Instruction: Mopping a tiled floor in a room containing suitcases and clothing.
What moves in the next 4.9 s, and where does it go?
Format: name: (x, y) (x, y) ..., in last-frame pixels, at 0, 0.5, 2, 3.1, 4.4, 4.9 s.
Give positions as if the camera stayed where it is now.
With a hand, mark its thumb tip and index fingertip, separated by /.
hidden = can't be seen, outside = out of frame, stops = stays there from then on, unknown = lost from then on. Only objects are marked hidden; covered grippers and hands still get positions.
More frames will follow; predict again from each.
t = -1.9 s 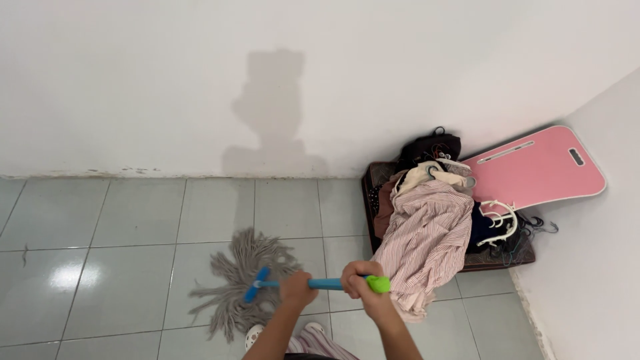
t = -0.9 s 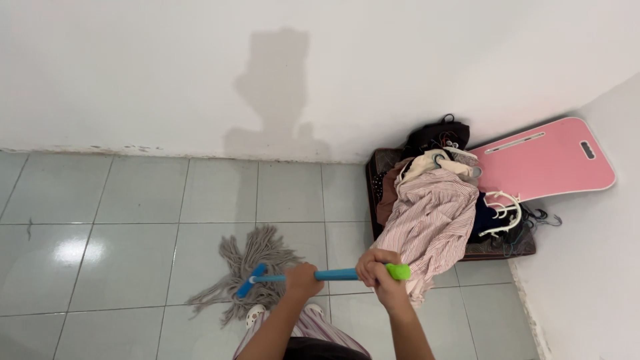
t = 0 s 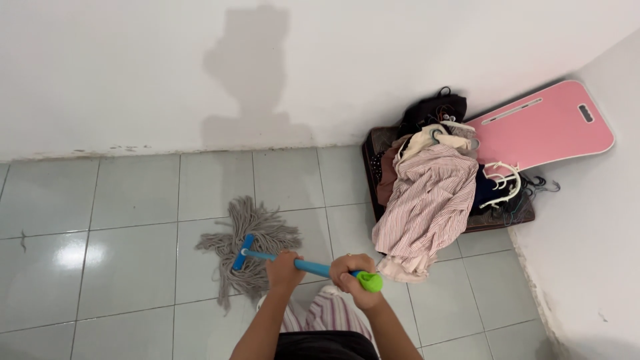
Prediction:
string mop with blue handle: (256, 255) (345, 229) (364, 244) (343, 241) (385, 218) (314, 263)
left hand: (304, 263)/(302, 265) (376, 246)/(375, 250) (394, 248)/(389, 250) (377, 245)/(373, 245) (419, 232)/(417, 233) (347, 249)/(345, 247)
right hand: (342, 277)/(347, 283) (429, 271)/(431, 276) (452, 229)/(452, 235) (452, 226)/(456, 234) (471, 229)/(471, 237) (375, 259)/(381, 263)

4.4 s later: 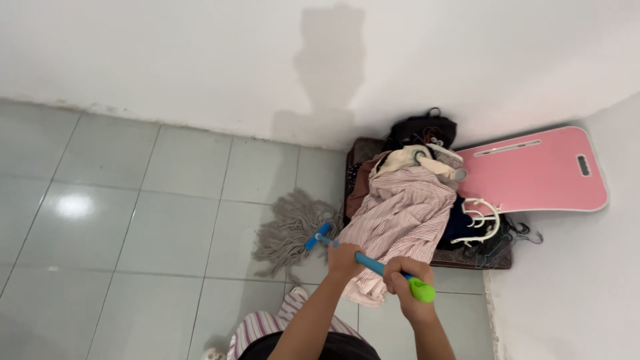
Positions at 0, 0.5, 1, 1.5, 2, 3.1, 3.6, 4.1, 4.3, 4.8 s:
string mop with blue handle: (323, 239) (226, 273) outside outside outside outside outside outside outside outside
left hand: (365, 260)/(362, 260) (279, 262)/(279, 260) (95, 332)/(96, 337) (22, 327)/(24, 331) outside outside outside outside outside outside
right hand: (394, 274)/(392, 282) (271, 286)/(278, 292) outside outside outside outside outside outside outside outside

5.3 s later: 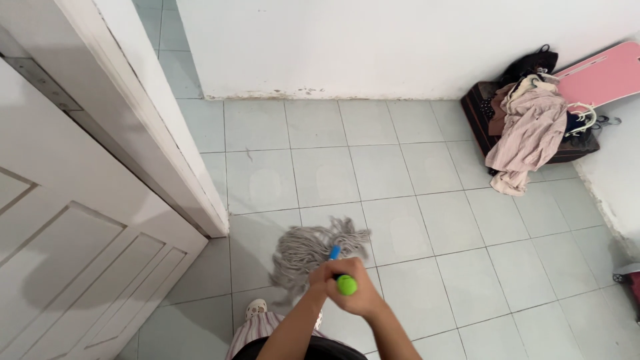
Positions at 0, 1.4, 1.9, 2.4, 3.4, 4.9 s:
string mop with blue handle: (333, 256) (281, 281) (263, 275) (288, 251) (387, 248) (314, 237)
left hand: (343, 267)/(341, 265) (324, 272)/(320, 275) (310, 274)/(307, 276) (317, 271)/(313, 271) (398, 258)/(393, 257) (344, 238)/(341, 243)
right hand: (333, 283)/(330, 282) (349, 266)/(351, 274) (343, 261)/(348, 274) (301, 274)/(306, 273) (424, 255)/(429, 259) (405, 225)/(407, 231)

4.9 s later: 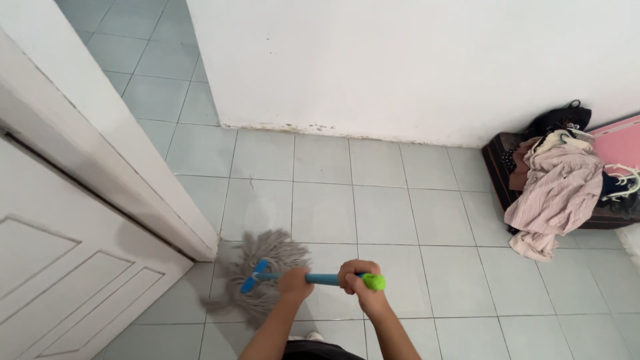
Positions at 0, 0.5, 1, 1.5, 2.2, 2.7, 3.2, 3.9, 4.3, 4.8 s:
string mop with blue handle: (267, 277) (315, 257) (275, 242) (306, 255) (253, 272) (310, 290) (263, 295) (374, 290) (356, 295) (377, 295)
left hand: (311, 280)/(308, 284) (341, 277)/(342, 275) (310, 251)/(306, 253) (331, 266)/(329, 266) (302, 274)/(300, 276) (335, 306)/(335, 306) (306, 299)/(304, 300) (390, 309)/(381, 307) (386, 295)/(382, 294) (399, 300)/(396, 297)
right hand: (350, 279)/(352, 287) (345, 283)/(350, 288) (326, 266)/(330, 270) (336, 266)/(340, 272) (337, 264)/(338, 273) (339, 292)/(343, 302) (320, 297)/(324, 303) (401, 308)/(403, 311) (432, 291)/(434, 297) (472, 302)/(475, 313)

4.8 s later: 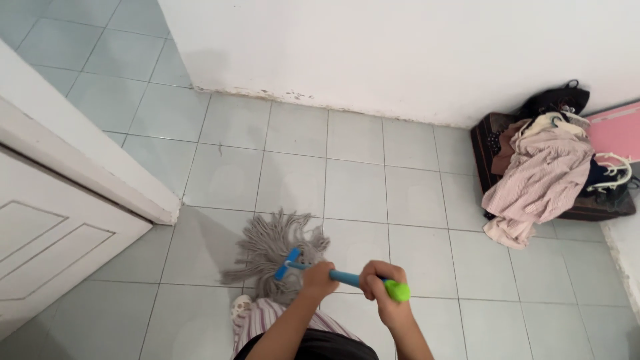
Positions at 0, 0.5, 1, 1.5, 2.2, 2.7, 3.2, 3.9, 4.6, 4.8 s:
string mop with blue handle: (296, 266) (303, 258) (275, 243) (313, 228) (284, 213) (269, 238) (275, 257) (241, 251) (357, 256) (340, 261)
left hand: (333, 274)/(331, 271) (338, 271)/(333, 273) (317, 251)/(313, 254) (339, 251)/(337, 248) (311, 239)/(311, 237) (308, 249)/(308, 247) (305, 262)/(303, 262) (289, 264)/(289, 262) (382, 274)/(377, 273) (373, 267)/(372, 267)
right hand: (368, 277)/(369, 288) (341, 264)/(342, 268) (341, 252)/(343, 263) (331, 240)/(333, 243) (316, 250)/(315, 255) (325, 242)/(322, 249) (299, 262)/(301, 271) (313, 260)/(310, 268) (391, 266)/(390, 271) (416, 251)/(413, 260)

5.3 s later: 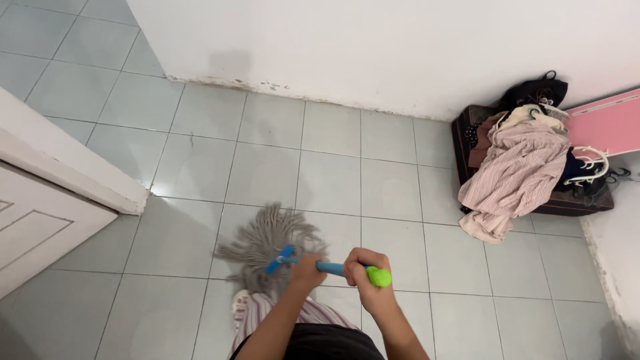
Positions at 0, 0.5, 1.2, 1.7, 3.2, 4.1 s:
string mop with blue handle: (288, 261) (315, 254) (319, 241) (276, 220) (287, 249) (241, 263)
left hand: (323, 266)/(320, 263) (340, 268)/(337, 263) (340, 262)/(338, 258) (313, 241)/(313, 239) (317, 261)/(316, 260) (295, 270)/(292, 269)
right hand: (354, 264)/(353, 275) (334, 260)/(333, 263) (331, 262)/(333, 267) (321, 242)/(321, 248) (328, 264)/(330, 274) (337, 263)/(337, 274)

